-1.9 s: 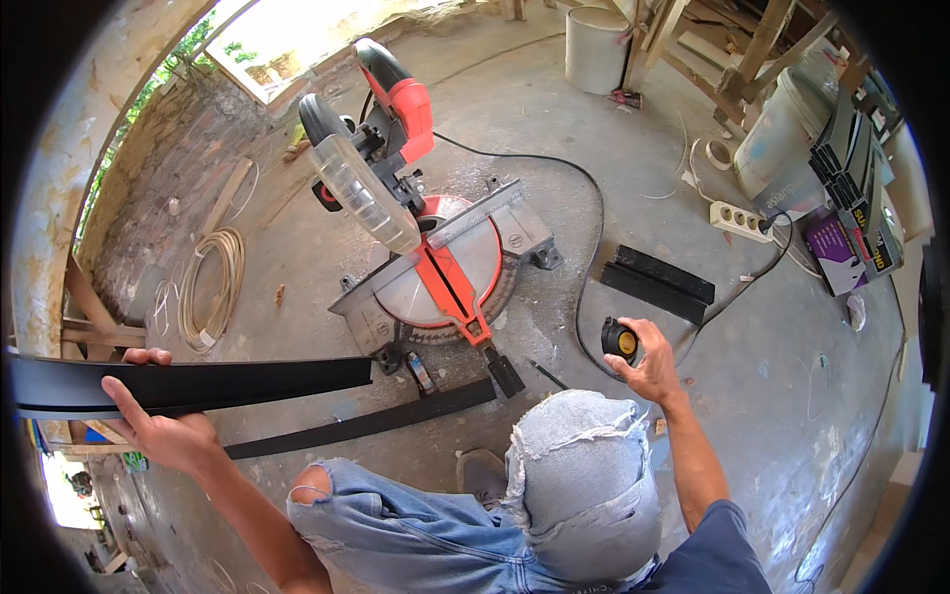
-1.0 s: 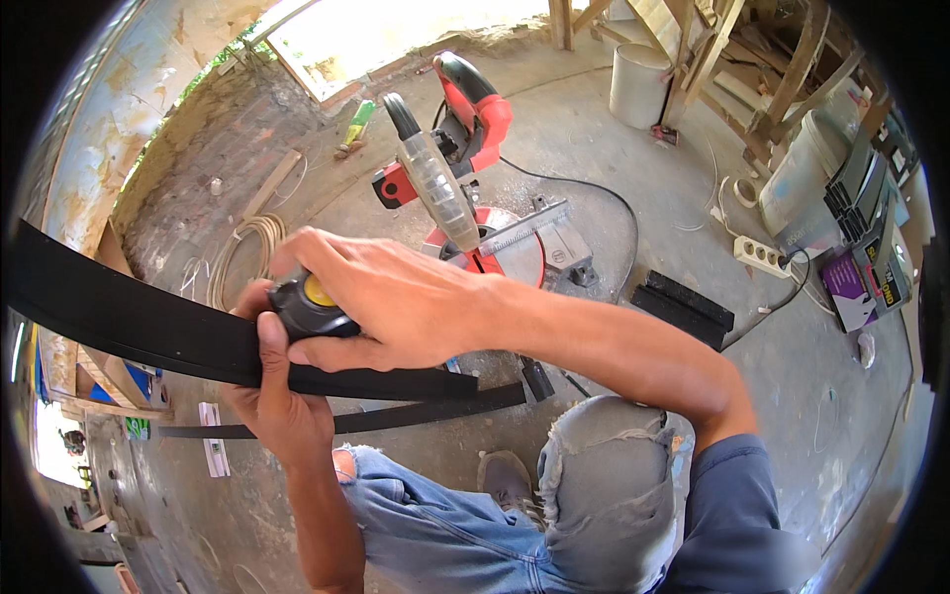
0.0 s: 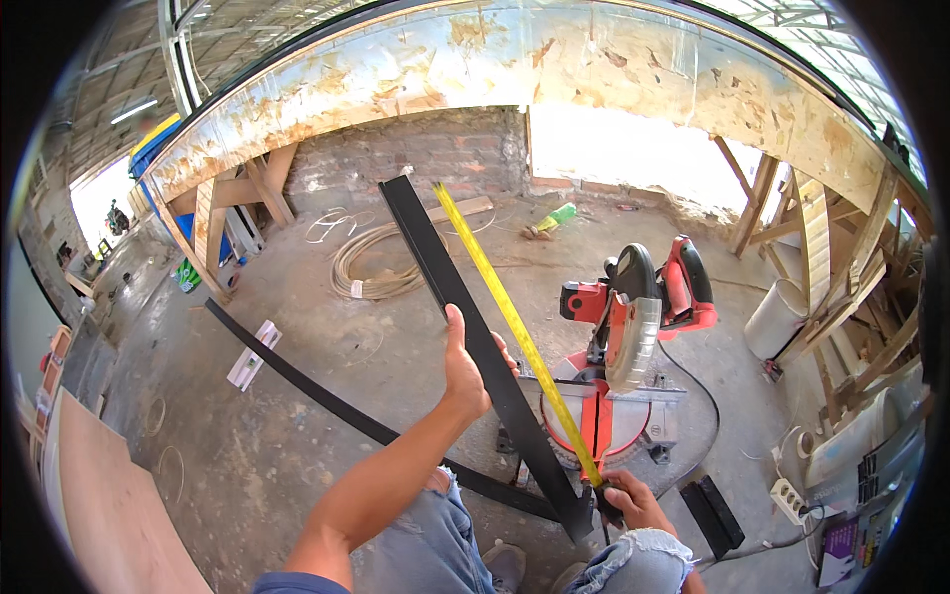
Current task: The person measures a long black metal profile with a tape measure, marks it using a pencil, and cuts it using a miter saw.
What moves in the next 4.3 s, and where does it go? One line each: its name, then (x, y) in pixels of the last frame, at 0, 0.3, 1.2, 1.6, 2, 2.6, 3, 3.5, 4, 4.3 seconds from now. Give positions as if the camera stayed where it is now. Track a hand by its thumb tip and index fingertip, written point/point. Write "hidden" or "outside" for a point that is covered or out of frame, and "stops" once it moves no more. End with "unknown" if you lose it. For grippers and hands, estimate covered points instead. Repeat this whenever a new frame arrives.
shorter black metal profile: (478, 342) (466, 339) (424, 374) (426, 386) (429, 389) (429, 387) (431, 387) (411, 376) (442, 373) (502, 369)
black and yellow tape measure: (609, 500) (582, 483) (623, 484) (638, 483) (641, 477) (639, 479) (640, 481) (607, 483) (623, 526) (627, 531)
left hand: (440, 307)/(494, 344) (433, 310)/(492, 343) (350, 299)/(398, 318) (324, 305)/(359, 314) (321, 299)/(352, 311) (322, 300)/(352, 311) (323, 301)/(354, 313) (323, 295)/(373, 305) (388, 296)/(436, 304) (485, 304)/(523, 318)
right hand: (608, 496)/(602, 485) (579, 477)/(571, 466) (610, 489)/(613, 462) (626, 493)/(632, 459) (628, 487)/(636, 457) (624, 490)/(633, 458) (625, 490)/(634, 459) (598, 490)/(598, 459) (610, 529)/(628, 513) (639, 533)/(663, 517)

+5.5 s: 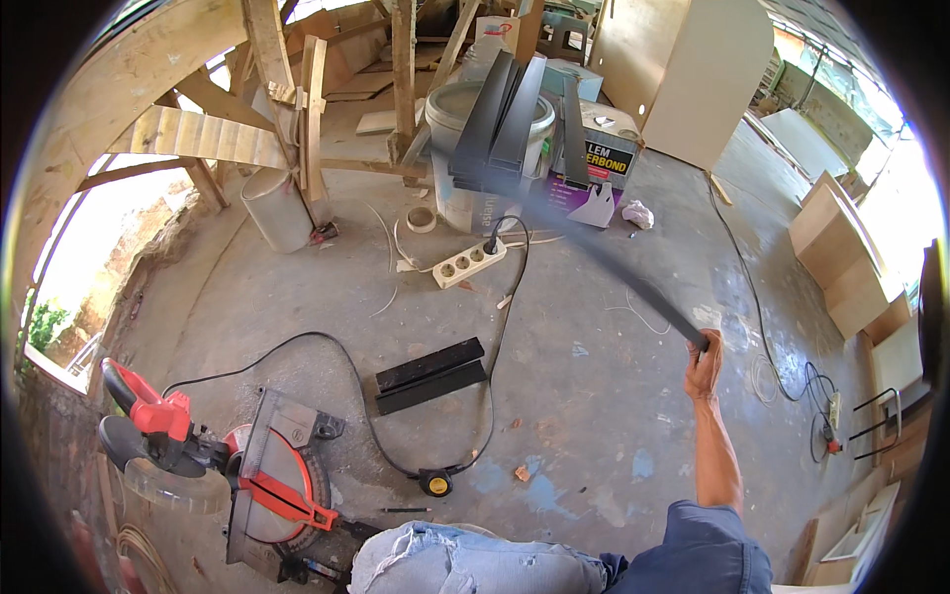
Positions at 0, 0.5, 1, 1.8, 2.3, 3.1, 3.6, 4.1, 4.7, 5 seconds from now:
shorter black metal profile: (594, 249) (624, 155) (587, 138) (593, 136) (582, 134) (565, 132) stops
long black metal profile: outside outside outside outside outside outside outside (263, 593) (256, 525) (251, 517)
right hand: (688, 341)/(696, 333) (620, 171)/(616, 182) (597, 153)/(594, 161) (621, 153)/(609, 162) (524, 383)/(515, 385) (369, 579)/(354, 575) (340, 523)/(312, 510) (331, 468)/(298, 453) (305, 405)/(276, 383) (314, 361)/(289, 339)

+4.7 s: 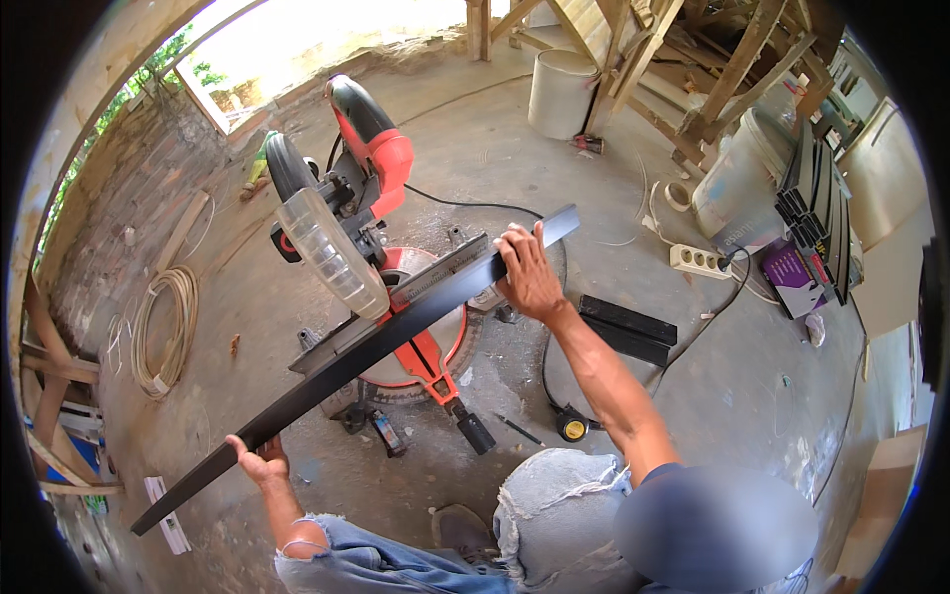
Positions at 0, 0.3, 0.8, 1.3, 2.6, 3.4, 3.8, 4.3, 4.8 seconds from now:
long black metal profile: (364, 353) (364, 342) (373, 337) (376, 335) (363, 318) (393, 319) stops
black and yellow tape measure: (572, 426) (572, 426) (572, 426) (572, 426) (572, 426) (406, 365) (365, 402) (283, 408) (312, 393)
left hand: (222, 438)/(244, 425) (261, 418)/(278, 410) (299, 391)/(311, 395) (266, 412)/(279, 414) (282, 409)/(281, 410) (428, 386)/(427, 343) (377, 410)/(366, 382) (296, 408)/(296, 405) (324, 391)/(323, 391)
right hand: (503, 277)/(498, 239) (529, 245)/(523, 210) (556, 236)/(558, 203) (555, 234)/(563, 198) (595, 479)/(612, 452) (409, 411)/(423, 345) (397, 388)/(397, 356) (595, 225)/(593, 231) (584, 209)/(581, 225)

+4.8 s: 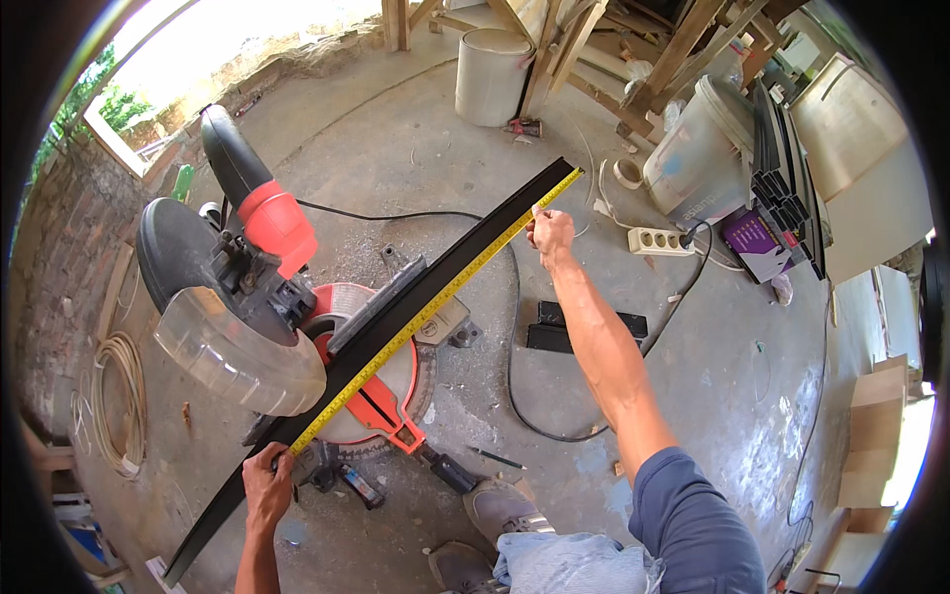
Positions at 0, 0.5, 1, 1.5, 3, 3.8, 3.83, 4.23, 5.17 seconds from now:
dark pencil: (497, 457) (497, 457) (497, 457) (498, 450) (333, 388) stops
right hand: (532, 203)/(530, 221) (525, 203)/(525, 220) (531, 244)/(531, 259) (504, 463)/(509, 443) (330, 398)/(330, 398) (330, 402)/(328, 399) (331, 402)/(328, 399) (327, 401)/(328, 399) (334, 377)/(330, 379)

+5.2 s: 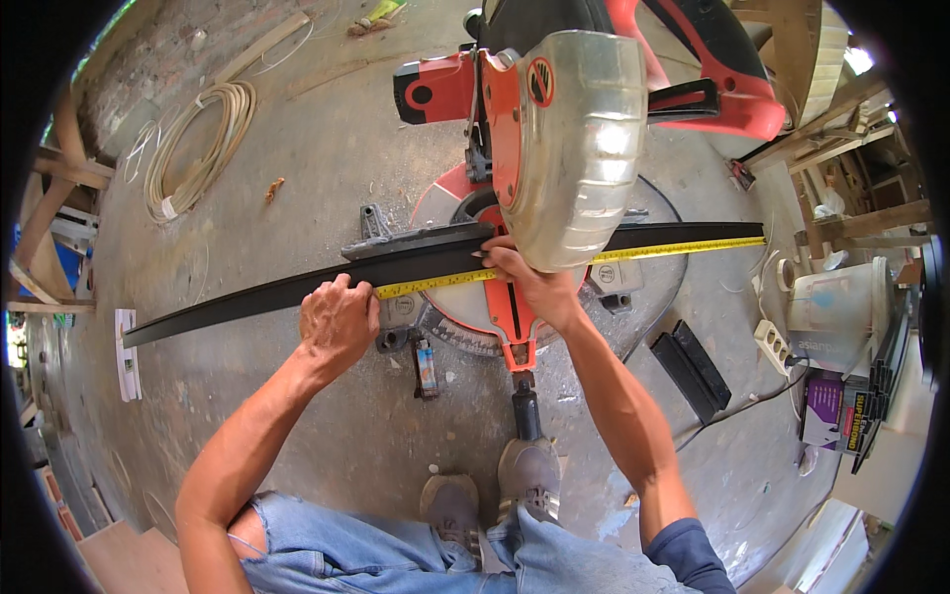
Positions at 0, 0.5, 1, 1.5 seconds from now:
dark pencil: (499, 257) (613, 337) (599, 401) (585, 432)
right hand: (499, 252)/(490, 251) (601, 328)/(591, 321) (592, 396)/(583, 398) (578, 435)/(584, 449)

